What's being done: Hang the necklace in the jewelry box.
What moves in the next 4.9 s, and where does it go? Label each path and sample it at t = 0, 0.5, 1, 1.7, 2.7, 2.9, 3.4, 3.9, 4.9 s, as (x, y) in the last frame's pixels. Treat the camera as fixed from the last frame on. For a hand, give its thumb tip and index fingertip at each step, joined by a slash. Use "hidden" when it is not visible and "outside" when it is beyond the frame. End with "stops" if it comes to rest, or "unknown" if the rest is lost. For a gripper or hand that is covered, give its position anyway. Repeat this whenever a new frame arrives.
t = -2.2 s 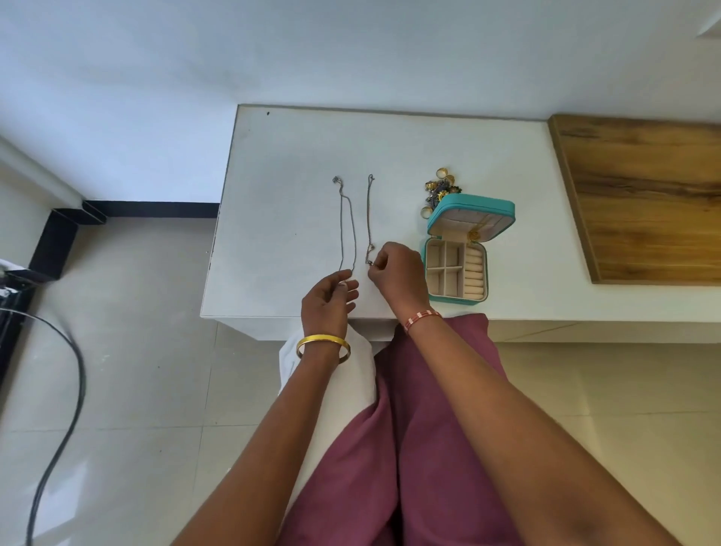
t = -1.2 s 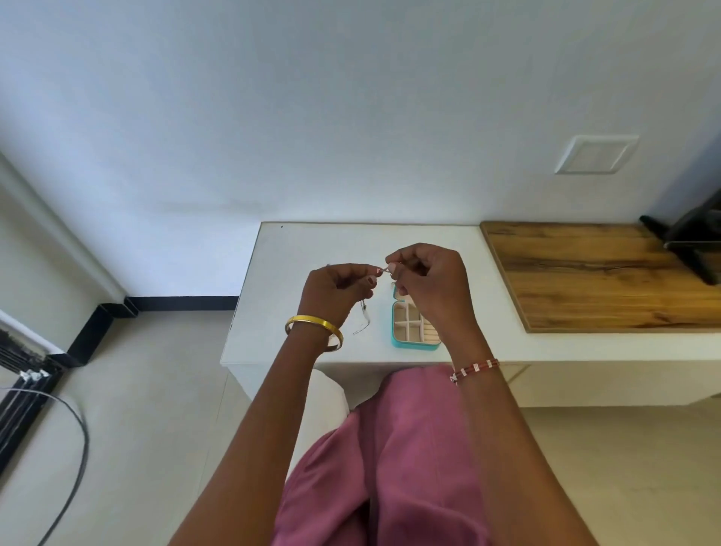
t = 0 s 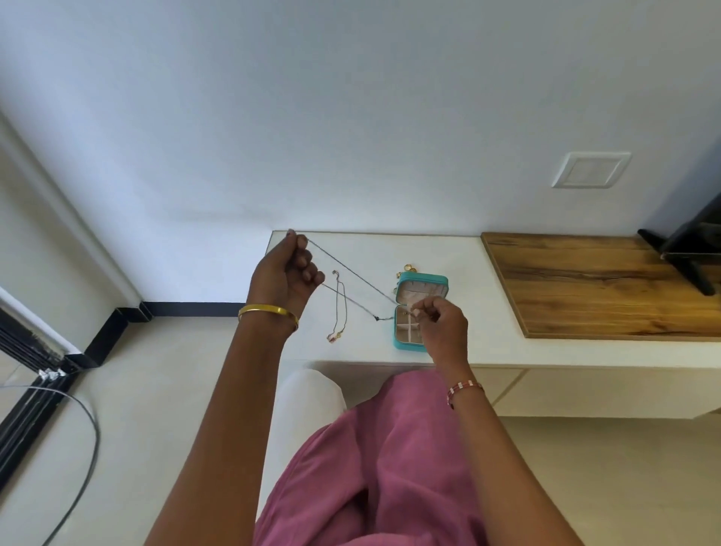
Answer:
thin chain necklace with small beads: (360, 290) (344, 308) (368, 313) (370, 311) (380, 274) (382, 267) (381, 272) (372, 296) (374, 311)
left hand: (294, 230)/(303, 246) (373, 252)/(390, 265) (343, 264)/(346, 284) (357, 273)/(370, 287) (382, 279)/(375, 268) (380, 277)/(378, 269) (388, 280)/(384, 295) (368, 274)/(386, 297) (363, 280)/(380, 292)
right hand: (419, 312)/(413, 310) (369, 276)/(364, 273) (398, 269)/(394, 279) (397, 255)/(379, 252) (417, 216)/(379, 201) (419, 218)/(378, 200) (392, 224)/(381, 200) (390, 267)/(386, 246) (384, 291)/(386, 292)

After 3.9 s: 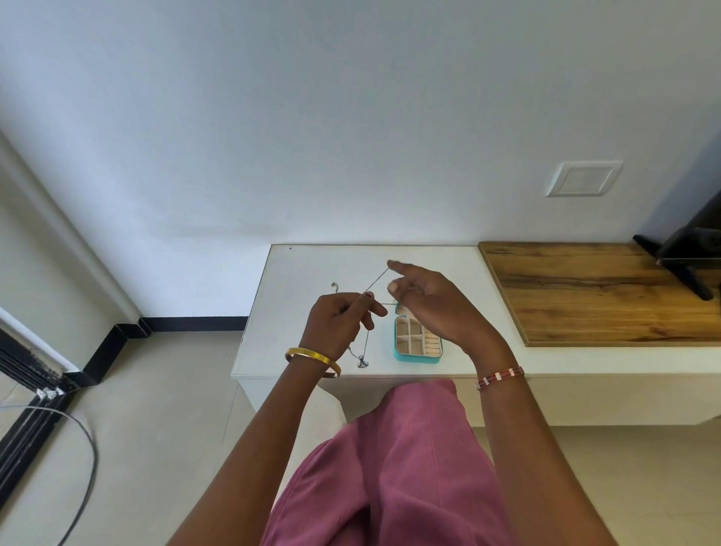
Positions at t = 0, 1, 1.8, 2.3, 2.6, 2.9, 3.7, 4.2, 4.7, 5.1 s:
thin chain necklace with small beads: (371, 310) (373, 325) (374, 317) (376, 317) (380, 327) (392, 333) (393, 337) (382, 325) (372, 306) (383, 321)
left hand: (366, 288)/(385, 311) (362, 294)/(379, 306) (368, 291)/(386, 299) (367, 294)/(383, 301) (365, 298)/(377, 308) (383, 312)/(389, 309) (384, 316)/(388, 319) (354, 303)/(350, 318) (339, 289)/(340, 301) (363, 299)/(375, 308)
right hand: (387, 281)/(384, 259) (383, 304)/(385, 306) (387, 291)/(387, 297) (390, 295)/(389, 293) (390, 298)/(386, 301) (400, 306)/(394, 307) (400, 307)/(394, 308) (402, 303)/(411, 319) (407, 292)/(407, 305) (407, 291)/(405, 300)

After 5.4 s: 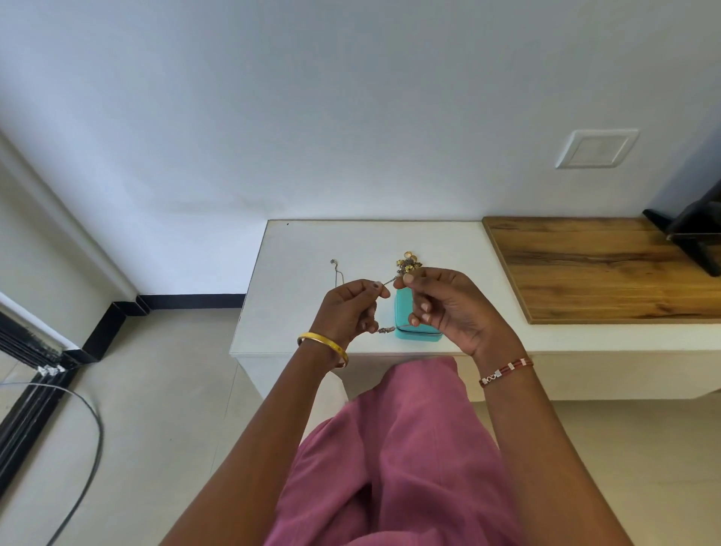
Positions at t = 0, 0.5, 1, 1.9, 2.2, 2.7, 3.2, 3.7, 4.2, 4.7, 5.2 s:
thin chain necklace with small beads: (390, 306) (433, 304) (449, 306) (448, 301) (436, 295) (409, 281) (410, 281) (411, 285) (414, 288) stops
turquoise jewelry box: (417, 315) (417, 315) (421, 307) (421, 305) (417, 297) stops
left hand: (377, 287)/(389, 296) (389, 299)/(405, 298) (416, 323)/(408, 290) (415, 284)/(407, 275) (406, 263)/(403, 270) (397, 259)/(401, 264) stops
right hand: (403, 279)/(395, 286) (427, 279)/(422, 283) (442, 288)/(437, 291) (447, 281)/(443, 281) (430, 277)/(430, 276) (405, 267)/(405, 268) (416, 269)/(416, 267) (421, 278)/(421, 274) (436, 294)/(434, 291) (420, 303)/(423, 302) (429, 302)/(432, 298)

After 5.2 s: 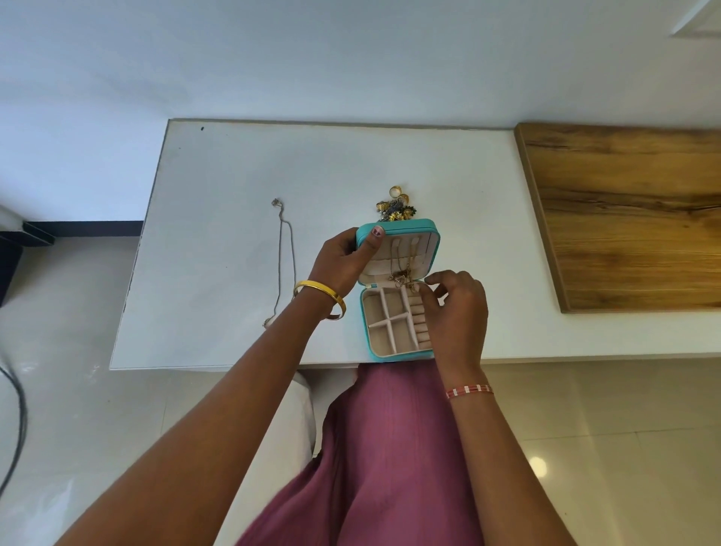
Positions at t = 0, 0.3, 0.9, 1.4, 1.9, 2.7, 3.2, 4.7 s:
thin chain necklace with rose-gold pendant: (285, 262) (285, 262) (285, 262) (285, 262) (285, 262) (282, 266) (281, 265) (276, 355)
left hand: (377, 227)/(383, 230) (364, 245)/(366, 241) (356, 247)/(369, 262) (352, 256)/(365, 256) (343, 277)/(346, 266) (228, 324)/(242, 309) (238, 327)/(249, 312) (233, 277)/(248, 282)
right hand: (422, 286)/(428, 280) (425, 285)/(432, 279) (426, 290)/(425, 289) (437, 290)/(439, 283) (425, 298)/(423, 294) (276, 324)/(279, 306) (286, 328)/(284, 311) (301, 391)/(291, 409)

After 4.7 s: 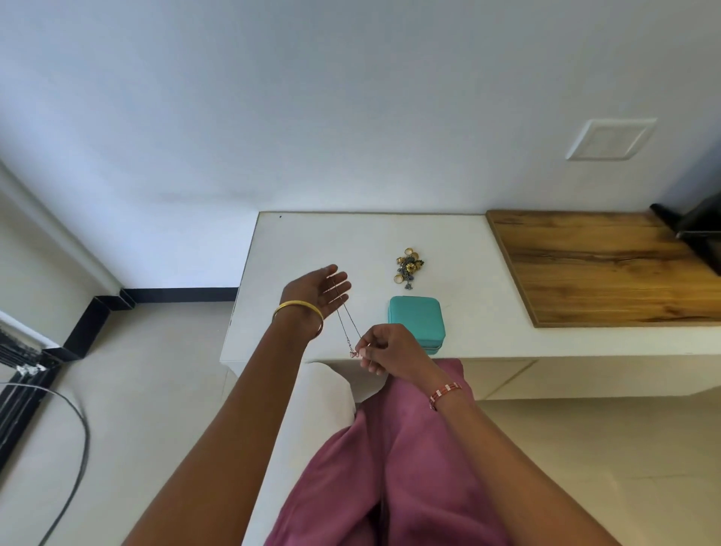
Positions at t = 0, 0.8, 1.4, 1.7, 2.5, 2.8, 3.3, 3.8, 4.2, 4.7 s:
thin chain necklace with rose-gold pendant: (347, 326) (355, 310) (375, 310) (378, 316) (376, 297) (380, 277) (369, 292) (368, 316) (364, 320) (364, 324)
left hand: (331, 273)/(341, 273) (366, 265)/(381, 272) (358, 281)/(375, 294) (347, 276)/(366, 282) (369, 279)/(385, 280) (366, 285)/(385, 307) (355, 275)/(373, 298) (364, 285)/(383, 299) (359, 283)/(376, 292) (355, 289)/(371, 296)
right hand: (362, 349)/(359, 352) (388, 263)/(373, 271) (399, 271)/(400, 285) (395, 264)/(394, 289) (391, 261)/(383, 212) (391, 259)/(390, 206) (393, 293)/(388, 244) (368, 321)/(367, 308) (368, 316)/(373, 311) (374, 307)/(379, 306)

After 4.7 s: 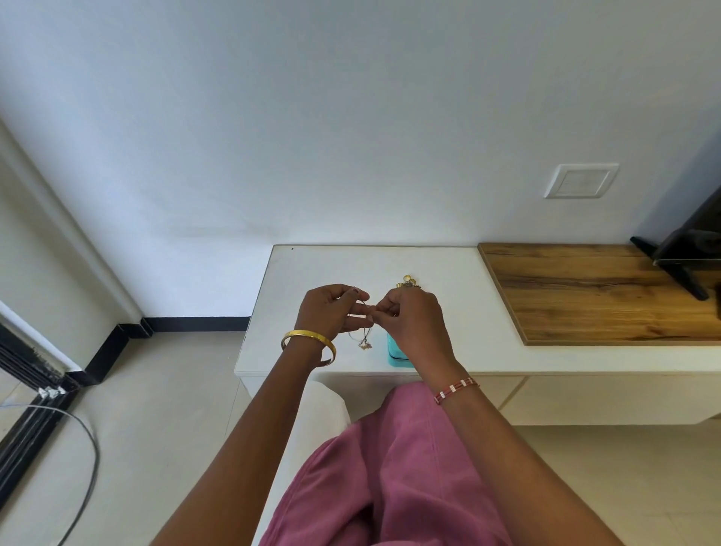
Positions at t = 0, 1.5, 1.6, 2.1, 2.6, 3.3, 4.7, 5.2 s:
thin chain necklace with rose-gold pendant: (363, 326) (378, 330) (373, 321) (366, 317) (379, 327) (423, 317) (432, 318) (379, 327)
turquoise jewelry box: (407, 343) (407, 343) (407, 343) (407, 343) (407, 343) (407, 343) (398, 331) (373, 336)
left hand: (354, 291)/(368, 298) (363, 292)/(374, 309) (350, 283)/(362, 304) (342, 286)/(350, 294) (363, 303)/(373, 312) (387, 322)/(400, 319) (387, 304)/(380, 299) (354, 298)/(353, 302)
right hand: (370, 307)/(375, 308) (376, 298)/(377, 307) (377, 298)/(381, 308) (387, 295)/(387, 308) (391, 297)/(381, 307) (425, 288)/(422, 292) (435, 298)/(427, 300) (369, 314)/(370, 315)

